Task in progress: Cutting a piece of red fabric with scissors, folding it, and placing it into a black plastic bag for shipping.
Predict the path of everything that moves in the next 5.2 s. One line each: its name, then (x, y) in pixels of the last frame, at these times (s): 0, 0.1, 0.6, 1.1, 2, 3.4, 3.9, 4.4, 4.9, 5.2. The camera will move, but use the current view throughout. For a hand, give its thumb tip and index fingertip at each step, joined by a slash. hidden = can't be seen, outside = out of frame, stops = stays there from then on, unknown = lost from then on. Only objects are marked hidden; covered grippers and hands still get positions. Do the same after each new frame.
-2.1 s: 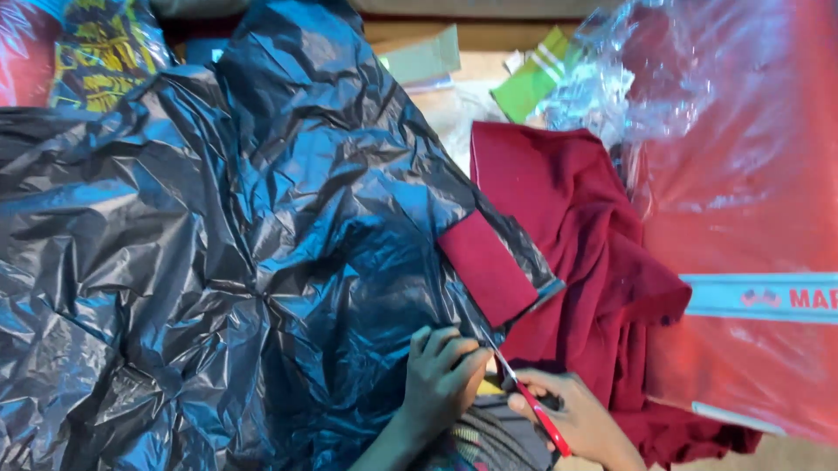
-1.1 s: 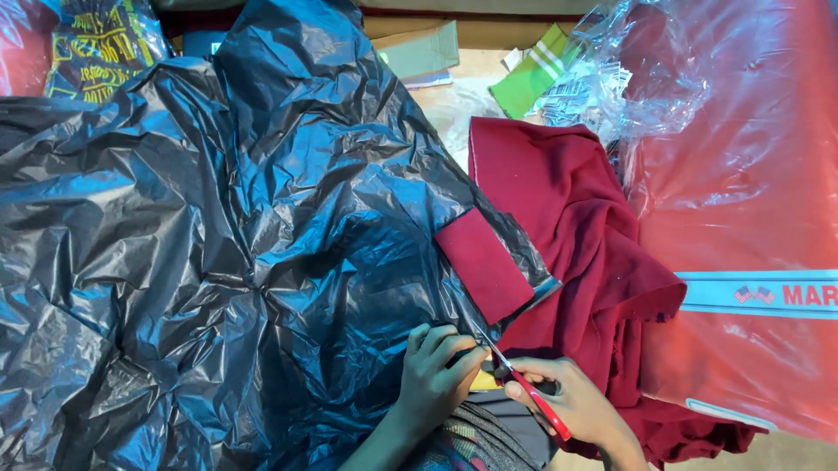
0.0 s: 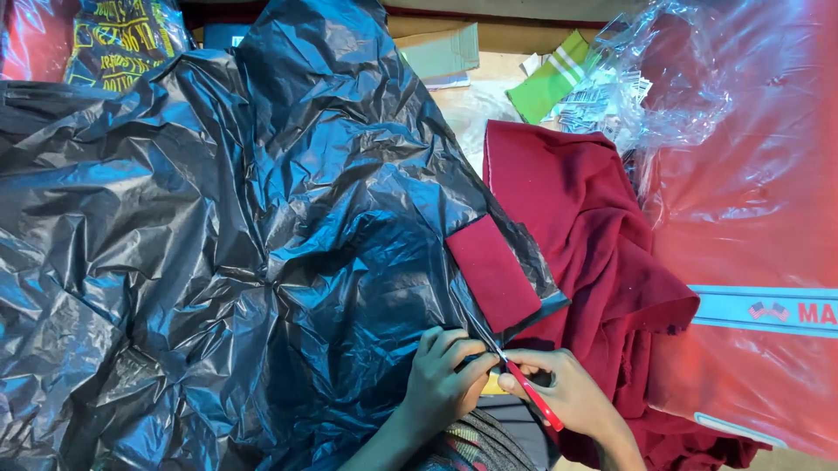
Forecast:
red-handled scissors: (517, 374) (515, 371) (506, 363) (496, 350) (479, 328) (441, 288) (442, 286) (440, 286) (535, 248) (550, 194)
left hand: (488, 369)/(495, 357) (489, 368)/(495, 356) (485, 366)/(486, 363) (484, 360)/(484, 361) (487, 361)/(480, 369) (487, 363)/(493, 357) (489, 367)/(492, 362) (488, 361)/(490, 362) (479, 354)/(486, 349) (454, 177)/(478, 143)
right hand: (496, 377)/(500, 382) (491, 375)/(508, 385) (484, 367)/(483, 362) (475, 351)/(477, 346) (453, 325)/(476, 348) (415, 286)/(451, 305) (418, 284)/(459, 304) (414, 286)/(450, 302) (519, 271)/(534, 243) (538, 229)/(546, 184)

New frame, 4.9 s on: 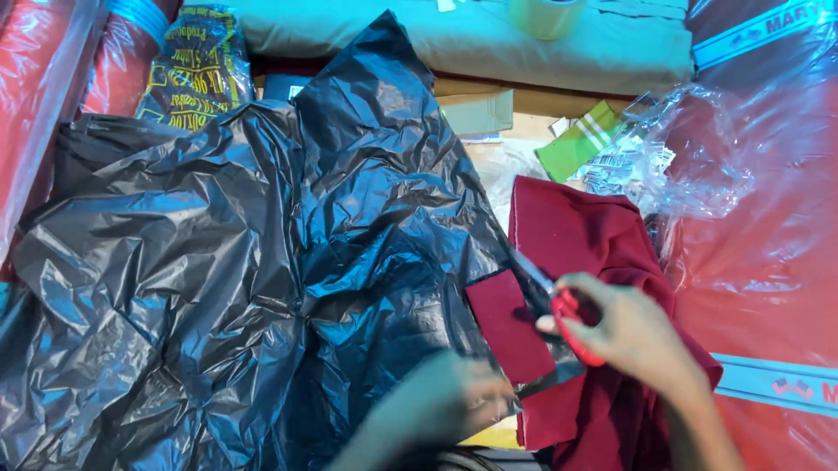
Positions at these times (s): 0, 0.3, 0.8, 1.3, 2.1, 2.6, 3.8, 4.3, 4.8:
red-handled scissors: (560, 304) (576, 252) (570, 235) (545, 225) (544, 228) (546, 228) (528, 230) (523, 237) (517, 240)
large black plastic sheet: (293, 288) (296, 278) (290, 263) (290, 261) (291, 262) (294, 264) (293, 266) stops
left hand: (501, 405)/(508, 401) (483, 227)/(509, 198) (493, 207)/(490, 219) (507, 216)/(486, 216) (505, 220)/(490, 217) (500, 230)/(498, 224) (513, 236)/(501, 228) stops
right hand: (544, 325)/(559, 297) (564, 285)/(573, 241) (558, 263)/(553, 229) (537, 252)/(531, 223) (538, 252)/(530, 226) (546, 245)/(535, 223) (527, 251)/(517, 230) (529, 254)/(516, 238) (521, 258)/(507, 240)

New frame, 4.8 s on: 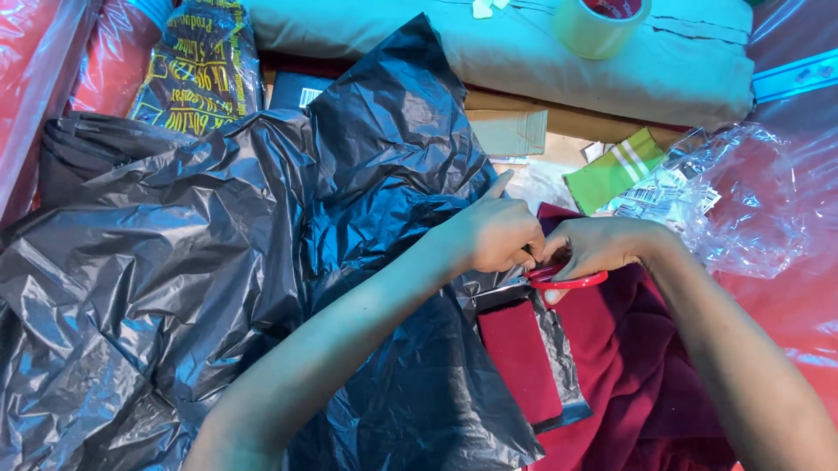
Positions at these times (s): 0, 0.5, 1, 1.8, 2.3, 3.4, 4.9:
red-handled scissors: (542, 280) (542, 280) (533, 281) (530, 283) (530, 283) (542, 280) (567, 332)
left hand: (540, 269)/(529, 257) (538, 264)/(524, 254) (538, 265)/(526, 254) (541, 261)/(523, 253) (539, 256)/(527, 252) (501, 232)/(500, 230) (465, 366)/(460, 324)
right hand: (546, 302)/(530, 277) (540, 307)/(524, 284) (527, 312)/(521, 279) (515, 310)/(541, 298) (532, 306)/(524, 292) (541, 308)/(524, 272) (558, 360)/(551, 329)

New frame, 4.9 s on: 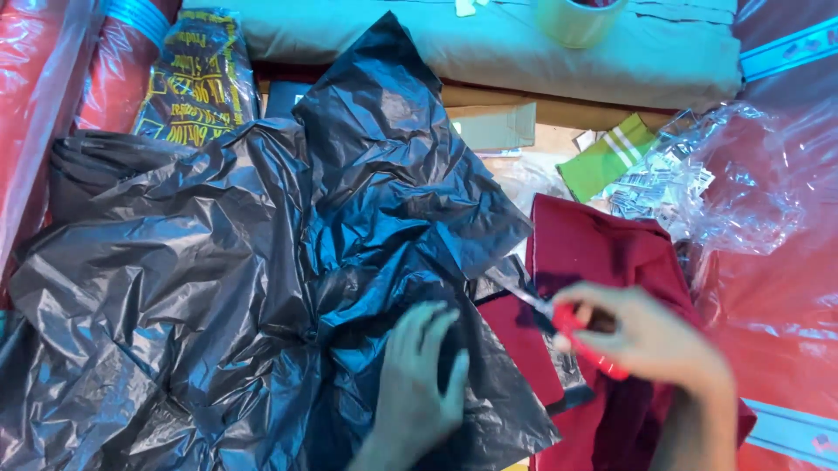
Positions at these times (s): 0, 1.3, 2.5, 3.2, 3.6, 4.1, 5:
red-handled scissors: (563, 318) (490, 367) (476, 363) (479, 365) (561, 361) (593, 311) hidden
large black plastic sheet: (299, 301) (292, 315) stops
small folded red fabric piece: (522, 347) (522, 347) (522, 347) (522, 347) (522, 347) (522, 347) (571, 329)
small black plastic piece: hidden hidden hidden hidden (518, 340) (518, 340) (567, 308)
left hand: (463, 356)/(456, 315) (456, 362)/(445, 328) (449, 354)/(438, 314) (449, 356)/(435, 311) (458, 354)/(442, 313) (496, 381)/(492, 342) (505, 382)/(506, 341)
right hand: (555, 345)/(548, 316) (467, 357)/(483, 387) (451, 356)/(464, 384) (455, 361)/(460, 382) (542, 373)/(543, 340) (579, 360)/(597, 334) (575, 325)/(612, 310)

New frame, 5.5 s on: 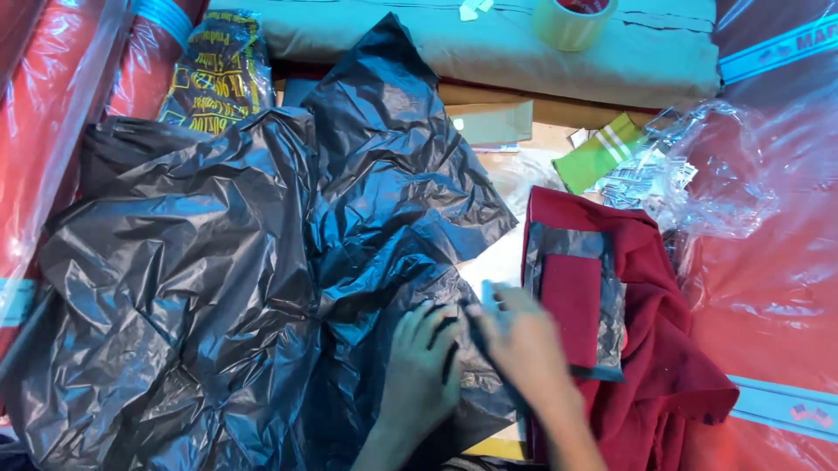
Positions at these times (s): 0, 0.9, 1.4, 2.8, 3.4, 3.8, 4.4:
large black plastic sheet: (308, 292) (408, 268) (449, 267) (405, 264) (398, 264) (394, 260) (391, 261)
left hand: (455, 355)/(463, 323) (481, 346)/(492, 323) (511, 334)/(494, 275) unknown
right hand: (474, 309)/(489, 286) (628, 321)/(634, 313) (654, 372)/(654, 340) (479, 420)/(473, 365) (469, 413)/(445, 383) (497, 342)/(501, 311) (494, 329)/(500, 293)

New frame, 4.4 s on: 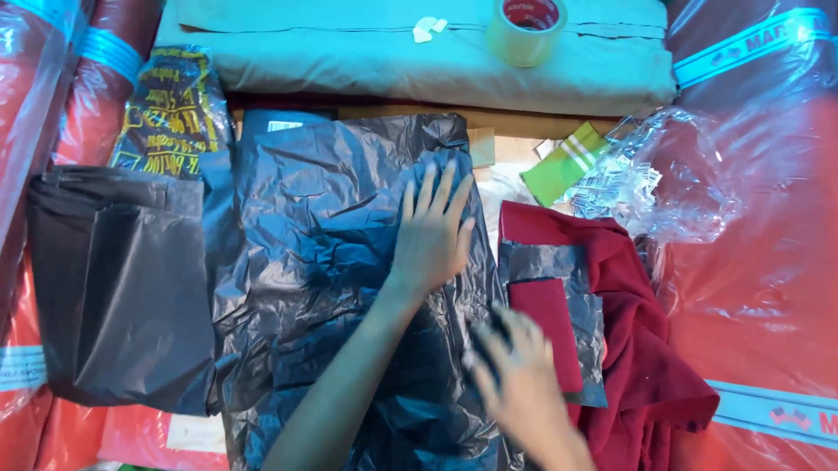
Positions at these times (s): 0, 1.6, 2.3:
large black plastic sheet: (360, 294) (358, 374) (366, 396)
right hand: (469, 357)/(474, 319) (488, 448)/(491, 433) (426, 351)/(429, 300)

